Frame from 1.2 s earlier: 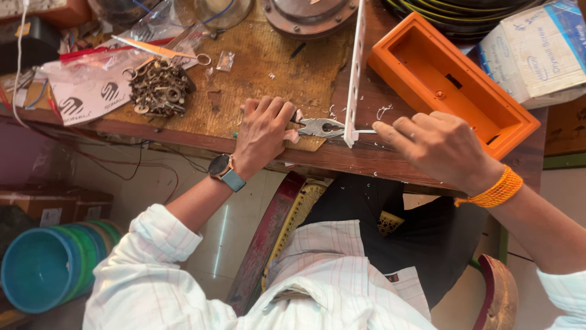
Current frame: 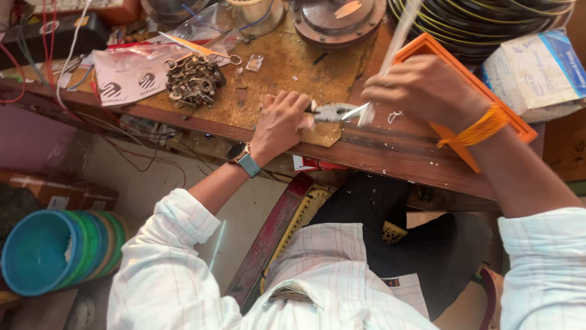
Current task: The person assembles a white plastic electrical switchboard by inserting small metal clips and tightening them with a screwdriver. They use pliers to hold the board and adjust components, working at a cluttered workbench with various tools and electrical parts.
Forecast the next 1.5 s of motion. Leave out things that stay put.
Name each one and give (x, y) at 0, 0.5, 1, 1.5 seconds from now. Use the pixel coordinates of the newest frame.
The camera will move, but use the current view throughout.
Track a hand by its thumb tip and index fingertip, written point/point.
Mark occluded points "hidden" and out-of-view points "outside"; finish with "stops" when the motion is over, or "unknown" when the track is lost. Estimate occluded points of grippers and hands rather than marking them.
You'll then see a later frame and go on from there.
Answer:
white plastic switchboard plate: (391, 53) (406, 127) (352, 115) (352, 115)
metal pliers: (325, 113) (293, 92) (295, 98) hidden
green-handled screwdriver: (363, 108) (468, 103) (389, 162) (380, 216)
left hand: (303, 121)/(306, 104) (291, 107)/(277, 91) (289, 71)/(282, 63) (287, 168)/(288, 168)
right hand: (380, 88)/(369, 85) (454, 104)/(439, 99) (384, 150)/(378, 139) (369, 215)/(359, 214)

